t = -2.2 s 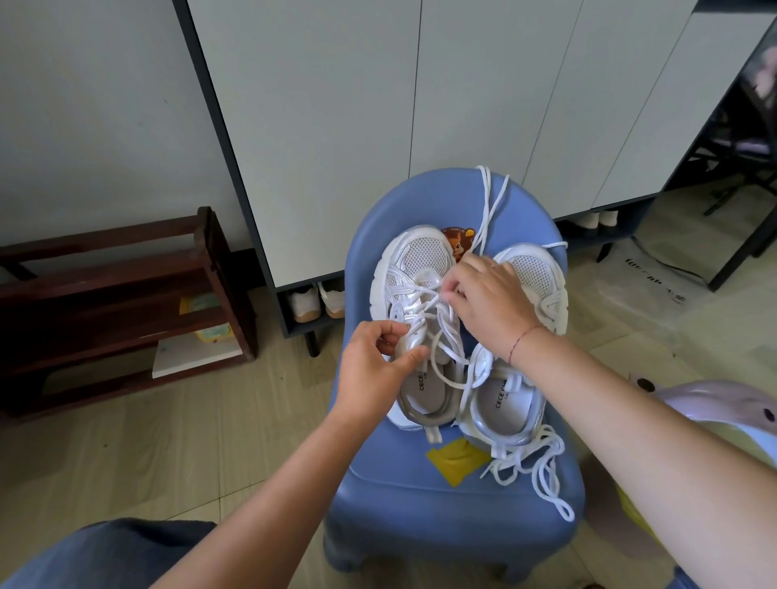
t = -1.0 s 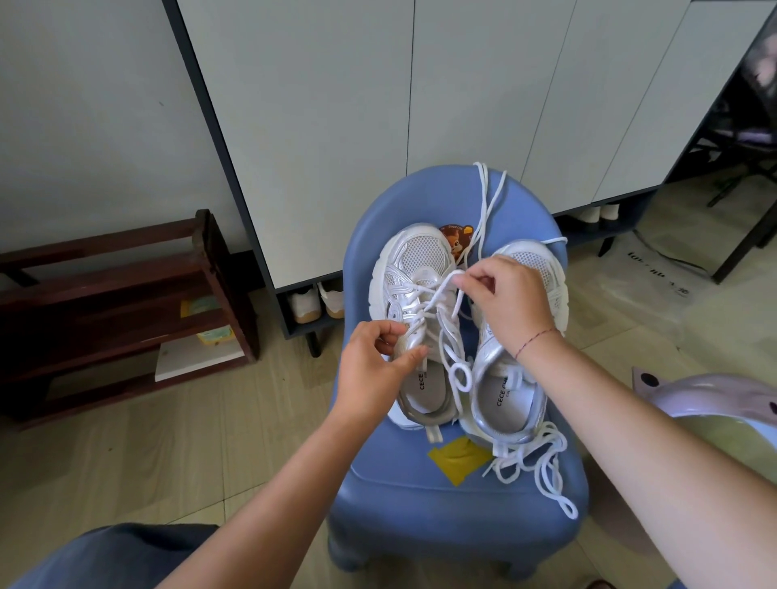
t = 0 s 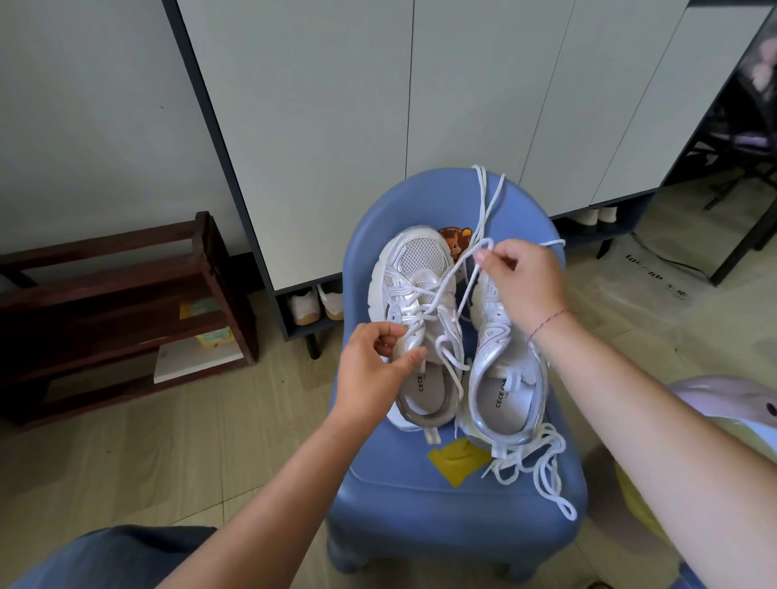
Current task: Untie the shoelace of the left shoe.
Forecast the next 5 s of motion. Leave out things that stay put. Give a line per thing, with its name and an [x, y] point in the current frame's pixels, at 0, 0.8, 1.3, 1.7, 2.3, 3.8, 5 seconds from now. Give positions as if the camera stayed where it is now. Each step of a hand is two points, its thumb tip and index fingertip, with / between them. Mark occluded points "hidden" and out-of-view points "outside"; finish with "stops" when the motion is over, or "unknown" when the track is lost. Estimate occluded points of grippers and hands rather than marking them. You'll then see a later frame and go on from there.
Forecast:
white shoelace: [442, 299] [446, 298] [452, 294] [442, 307] [448, 301] [419, 309] [436, 301]
right hand: [476, 248]/[492, 278] [470, 257]/[483, 286] [488, 241]/[501, 272] [445, 306]/[460, 326] [465, 284]/[468, 311] [420, 304]/[429, 309] [457, 251]/[457, 263]

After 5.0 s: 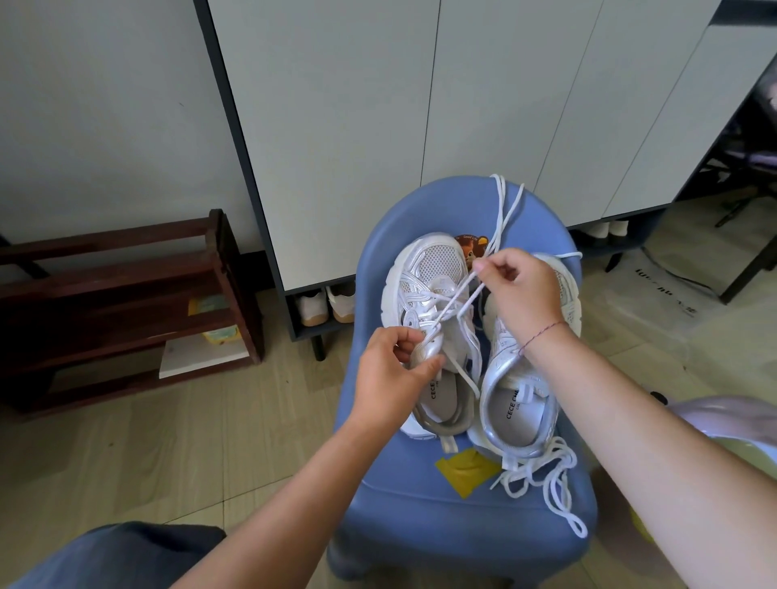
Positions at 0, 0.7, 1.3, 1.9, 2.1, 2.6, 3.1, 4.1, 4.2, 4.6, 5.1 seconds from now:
white shoelace: [452, 308] [442, 314] [437, 316] [448, 312] [429, 319] [444, 306] [451, 313] [443, 320] [443, 321] [448, 316] [447, 314]
right hand: [475, 260]/[474, 271] [440, 295]/[447, 301] [421, 322]/[427, 316] [469, 274]/[462, 267] [418, 314]/[423, 310] [444, 258]/[443, 265] [478, 286]/[492, 308] [447, 313]/[460, 313] [448, 315]/[454, 315] [458, 283]/[460, 293] [448, 303]/[459, 292]

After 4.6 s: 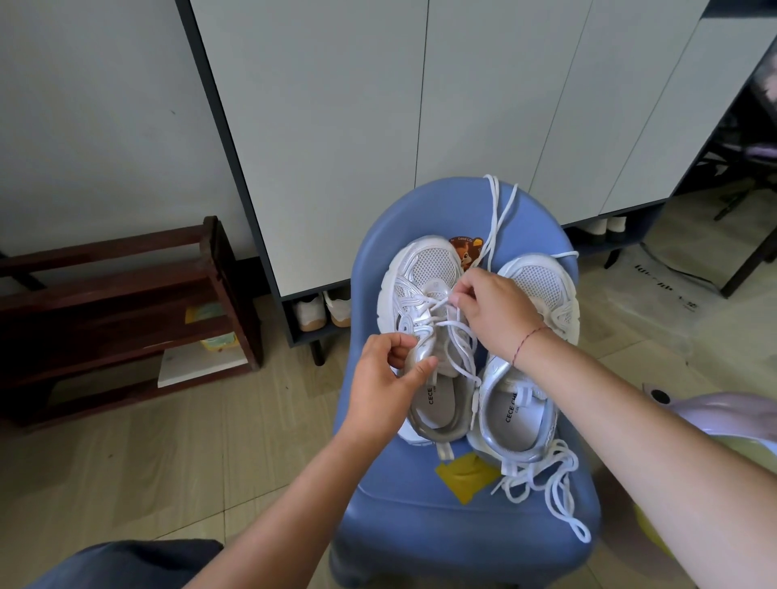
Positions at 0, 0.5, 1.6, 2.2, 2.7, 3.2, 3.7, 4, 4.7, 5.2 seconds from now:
white shoelace: [444, 319] [443, 318] [448, 313] [450, 314] [453, 305] [450, 310] [455, 312] [449, 315] [427, 317] [446, 310]
right hand: [454, 287]/[456, 296] [443, 306]/[455, 296] [459, 294]/[467, 307] [451, 303]/[468, 326] [491, 217]/[493, 232] [460, 294]/[459, 305] [460, 291]/[475, 314] [457, 301]/[469, 315] [422, 317]/[431, 320] [467, 283]/[471, 290]

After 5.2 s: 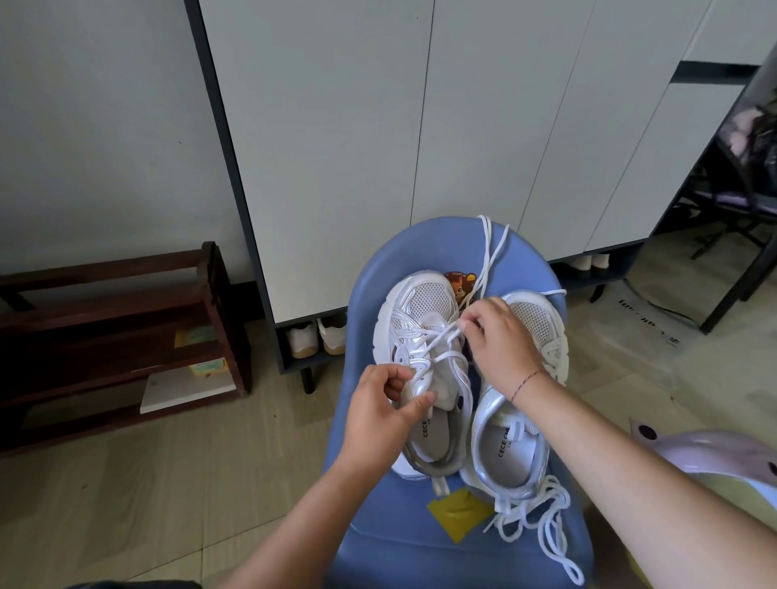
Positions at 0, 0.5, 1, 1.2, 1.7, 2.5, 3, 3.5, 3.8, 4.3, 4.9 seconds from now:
white shoelace: [441, 342] [422, 354] [438, 338] [440, 337] [409, 348] [427, 338] [438, 332] [420, 338] [437, 337] [428, 340] [424, 332]
right hand: [461, 317]/[464, 323] [415, 350]/[418, 349] [467, 288]/[469, 293] [446, 312]/[449, 308] [401, 345]/[408, 347] [414, 341]/[430, 343] [461, 267]/[463, 285] [420, 332]/[426, 340] [430, 298]/[437, 313] [427, 319]/[437, 333] [413, 340]/[426, 349]

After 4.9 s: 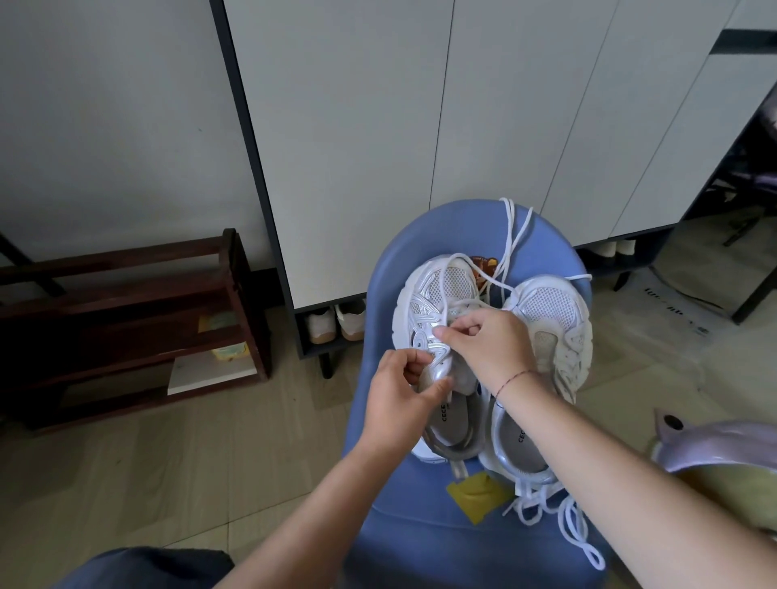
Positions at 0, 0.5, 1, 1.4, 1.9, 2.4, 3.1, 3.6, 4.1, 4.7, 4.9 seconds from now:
white shoelace: [444, 317] [468, 312] [460, 324] [456, 330] [458, 331] [457, 329] [460, 323] [463, 327] [466, 322] [472, 326] [476, 314]
right hand: [433, 325]/[447, 334] [497, 221]/[496, 243] [463, 299]/[459, 288] [456, 319]/[461, 322] [460, 314]/[471, 329] [462, 318]/[466, 322] [468, 297]/[476, 310] [465, 319]/[484, 333] [474, 281]/[491, 296] [490, 277]/[497, 290] [523, 229]/[526, 252]

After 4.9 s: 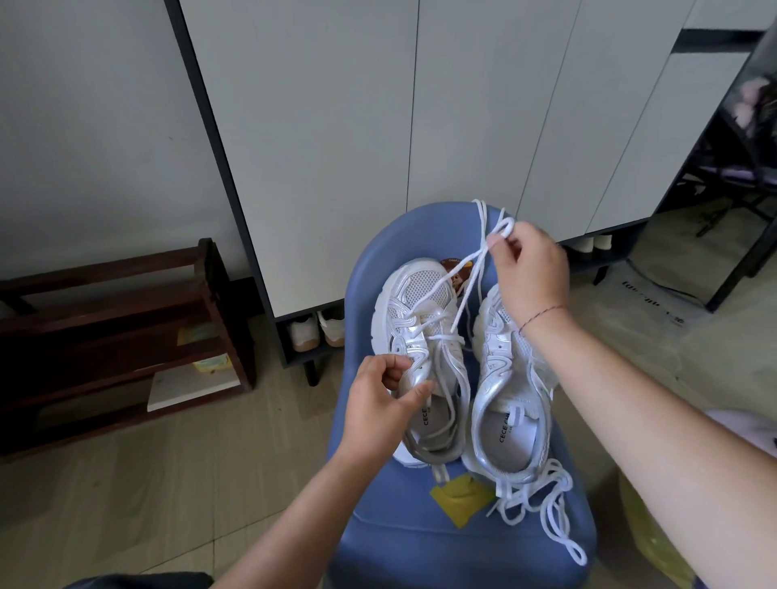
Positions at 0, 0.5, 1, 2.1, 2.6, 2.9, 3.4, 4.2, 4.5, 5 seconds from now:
white shoelace: [452, 316] [445, 325] [447, 322] [445, 318] [430, 322] [419, 330] [434, 312] [412, 333] [414, 328] [436, 323]
right hand: [494, 230]/[498, 252] [456, 300]/[466, 321] [450, 296]/[482, 328] [455, 309]/[459, 323] [425, 315]/[436, 318] [411, 321]/[413, 317] [437, 264]/[442, 265] [407, 322]/[407, 321] [427, 314]/[408, 309] [434, 292]/[437, 290]

